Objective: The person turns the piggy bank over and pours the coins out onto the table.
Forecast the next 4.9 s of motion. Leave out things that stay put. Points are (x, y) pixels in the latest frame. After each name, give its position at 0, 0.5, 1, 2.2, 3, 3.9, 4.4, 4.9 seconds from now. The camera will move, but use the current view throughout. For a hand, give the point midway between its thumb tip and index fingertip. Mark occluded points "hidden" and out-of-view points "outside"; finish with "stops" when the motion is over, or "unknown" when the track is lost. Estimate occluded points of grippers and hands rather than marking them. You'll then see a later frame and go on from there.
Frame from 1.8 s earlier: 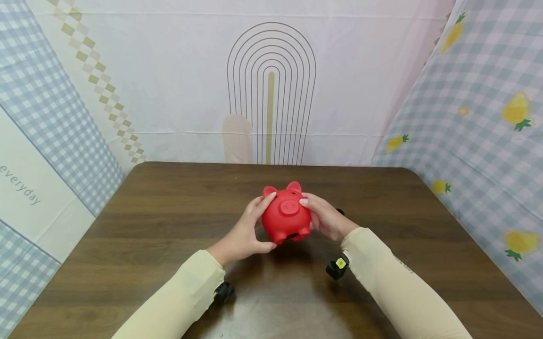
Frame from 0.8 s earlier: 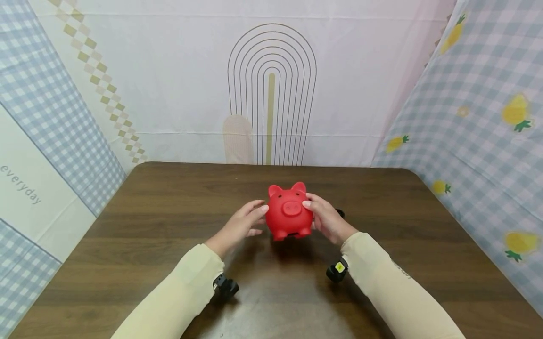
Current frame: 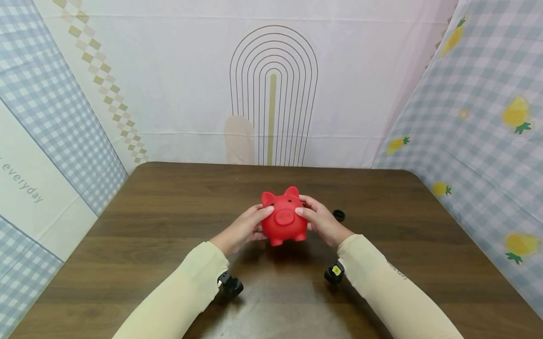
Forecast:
red piggy bank: (283, 218) (280, 217) (276, 215) (278, 216) (278, 211) (278, 217) (280, 213) (279, 203)
right hand: (297, 203) (294, 202) (291, 203) (288, 209) (287, 207) (285, 208) (288, 207) (287, 204)

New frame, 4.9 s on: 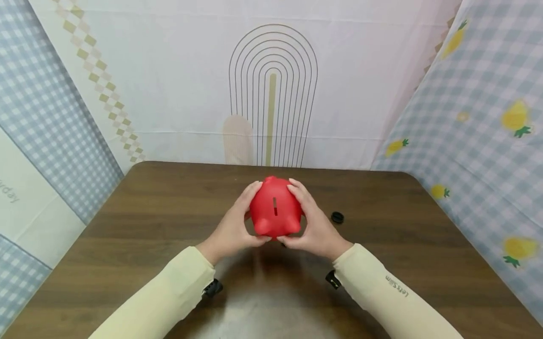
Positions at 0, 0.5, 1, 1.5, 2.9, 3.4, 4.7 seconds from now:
red piggy bank: (276, 208) (273, 216) (273, 209) (274, 217) (269, 214) (273, 208) (269, 219)

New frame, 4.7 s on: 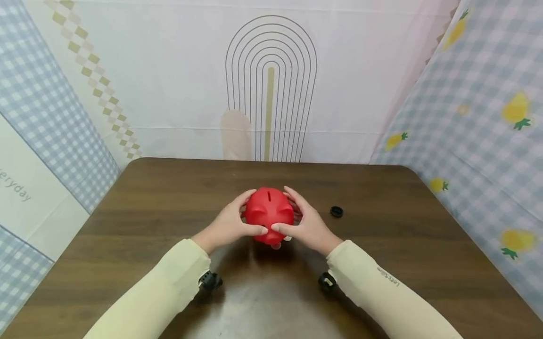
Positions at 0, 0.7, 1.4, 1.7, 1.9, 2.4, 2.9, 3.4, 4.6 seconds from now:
red piggy bank: (269, 216) (269, 213) (269, 209) (270, 205) (268, 205) (267, 209) (268, 201) (269, 196) (270, 196)
left hand: (266, 209) (264, 204) (264, 204) (264, 200) (260, 199) (262, 196) stops

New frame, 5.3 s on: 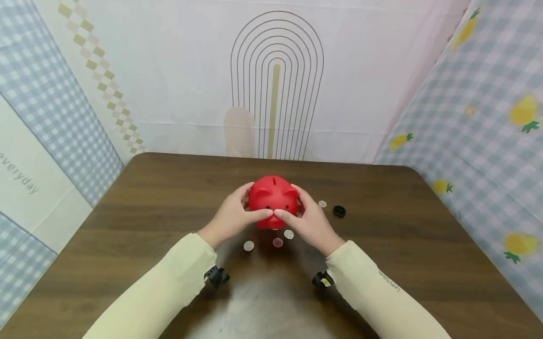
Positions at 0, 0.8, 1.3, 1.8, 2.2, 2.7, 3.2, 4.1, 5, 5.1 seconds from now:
red piggy bank: (272, 202) (273, 194) (274, 192) (278, 194) (275, 199) (278, 192) (273, 195) (271, 210) (262, 212) (261, 212)
left hand: (267, 195) (265, 196) (262, 197) (268, 199) (267, 200) (269, 197) (264, 199) (264, 206) (256, 208) (254, 208)
right hand: (285, 198) (283, 198) (282, 198) (287, 200) (286, 203) (287, 198) (284, 202) (280, 207) (273, 209) (272, 209)

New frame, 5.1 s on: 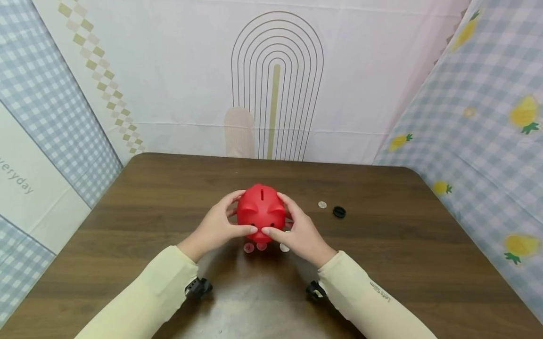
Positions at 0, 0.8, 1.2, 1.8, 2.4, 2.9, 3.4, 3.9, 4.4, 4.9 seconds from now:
red piggy bank: (260, 213) (251, 213) (248, 214) (241, 211) (235, 209) (232, 207) (229, 206) (229, 205) (229, 204) hidden
left hand: (254, 209) (245, 209) (241, 209) (234, 207) (227, 205) (225, 202) (223, 202) stops
right hand: (271, 210) (261, 211) (257, 211) (250, 209) (244, 207) (242, 204) (239, 203) stops

